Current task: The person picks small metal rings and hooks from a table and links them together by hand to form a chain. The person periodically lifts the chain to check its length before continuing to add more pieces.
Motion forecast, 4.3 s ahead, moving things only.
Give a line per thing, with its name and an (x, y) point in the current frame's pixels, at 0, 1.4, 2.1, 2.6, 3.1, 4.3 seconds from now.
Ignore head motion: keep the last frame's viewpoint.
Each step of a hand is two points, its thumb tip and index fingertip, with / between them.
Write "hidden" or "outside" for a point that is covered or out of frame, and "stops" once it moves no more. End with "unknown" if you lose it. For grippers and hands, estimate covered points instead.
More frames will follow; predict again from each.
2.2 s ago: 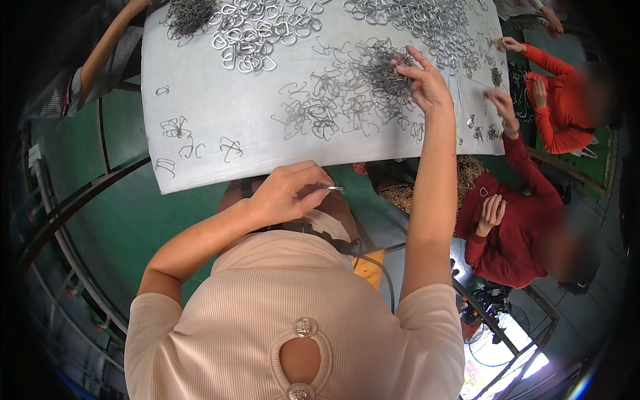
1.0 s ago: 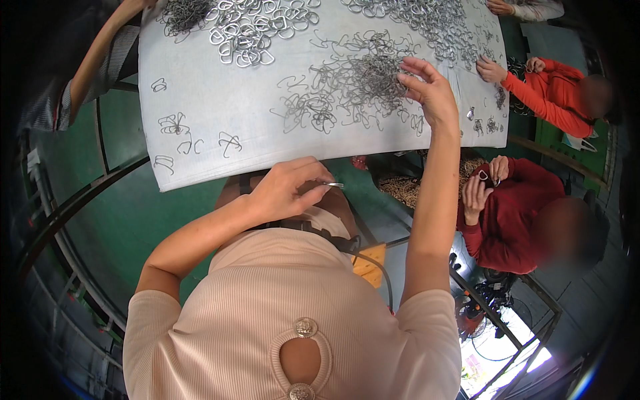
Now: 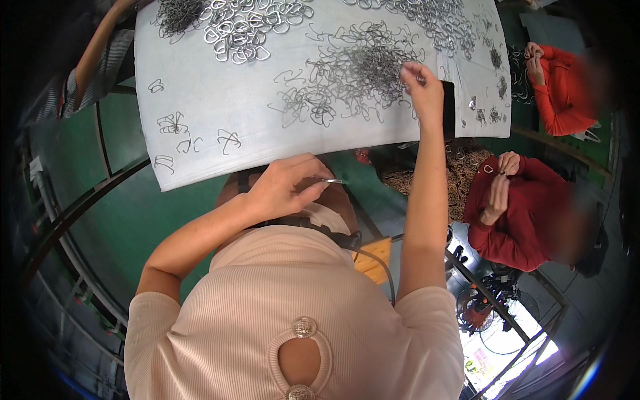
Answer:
chain of metal rings and hooks: (333, 181) (288, 208) (301, 197) (304, 185) (307, 189) (294, 173)
thin wire hook: hidden hidden hidden (344, 147) (325, 188) (300, 179)
left hand: (318, 186)/(325, 178) (279, 212)/(283, 202) (290, 201)/(295, 193) (295, 188)/(298, 181) (294, 193)/(298, 185) (287, 147)/(290, 138)
right hand: (403, 72)/(404, 68) (350, 104)/(351, 100) (368, 95)/(371, 97) (344, 156)/(344, 150) (319, 194)/(320, 191) (301, 183)/(304, 181)

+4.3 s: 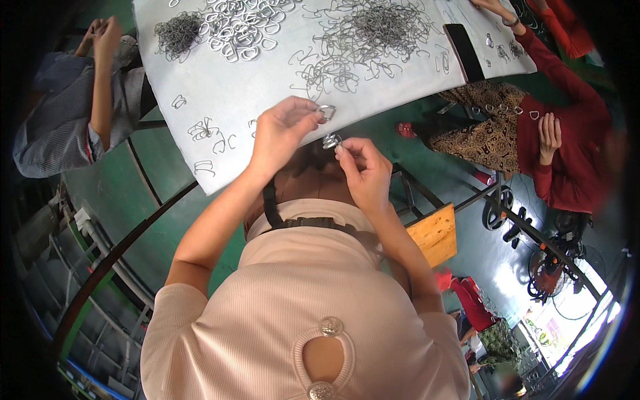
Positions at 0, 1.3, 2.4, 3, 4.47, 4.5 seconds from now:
silver D-ring: (325, 113) (335, 159) (338, 144) (340, 152) hidden hidden
thin wire hook: hidden hidden (354, 134) (350, 155) hidden hidden
left hand: (317, 117)/(318, 109) (326, 169)/(323, 160) (327, 151)/(324, 144) (260, 67)/(258, 56) (330, 150)/(334, 140) (332, 150)/(335, 141)
right hand: (340, 150)/(344, 147) (286, 103)/(289, 100) (357, 138)/(364, 122) (356, 162)/(365, 154) (373, 65)/(373, 61) (372, 57)/(372, 52)

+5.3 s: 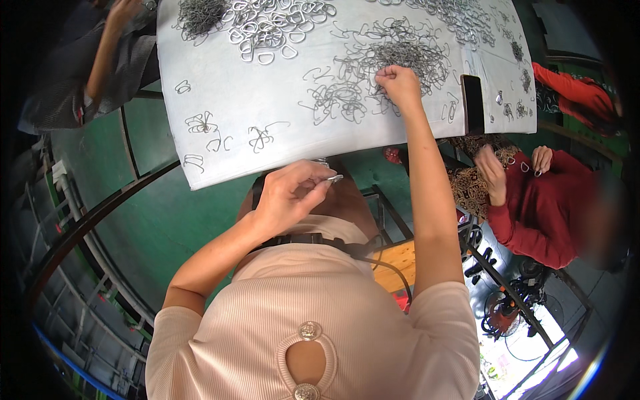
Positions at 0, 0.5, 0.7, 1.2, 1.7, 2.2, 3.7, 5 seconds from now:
chain of metal rings and hooks: (331, 176) (329, 179) (328, 179) (325, 181) (320, 184) (320, 184) (315, 169) (325, 179)
silver D-ring: (335, 178) (334, 180) (333, 181) (330, 183) (325, 187) (325, 186) (330, 187) (330, 187)
left hand: (324, 182)/(329, 174) (322, 185)/(327, 178) (320, 186)/(327, 177) (319, 188)/(325, 181) (314, 192)/(320, 183) (313, 191)/(317, 182) (321, 193)/(327, 183) (270, 60)/(270, 48)
right hand: (375, 78)/(379, 74) (389, 78)/(396, 72) (372, 78)/(376, 80) (367, 75)/(377, 78) (373, 72)/(376, 77) (371, 70)/(373, 75) (356, 42)/(362, 43) (342, 199)/(358, 193)

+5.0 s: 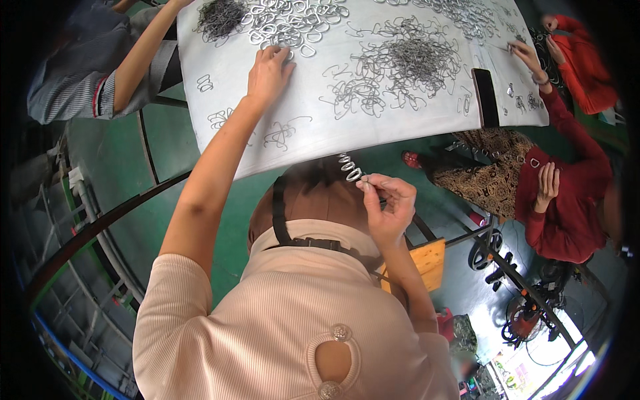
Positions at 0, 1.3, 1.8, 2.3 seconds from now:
chain of metal rings and hooks: (349, 167) (363, 161) (357, 163) (358, 164)
silver D-ring: (286, 55) (372, 159) (366, 161) (362, 159)
thin wire hook: hidden hidden (382, 52) (387, 123)
left hand: (290, 60)/(289, 49) (357, 173)/(365, 162) (359, 179)/(365, 166) (349, 167)/(354, 159)
right hand: (367, 187)/(382, 180) (387, 65)/(389, 65) (380, 52)/(387, 56) (396, 118)/(406, 114)

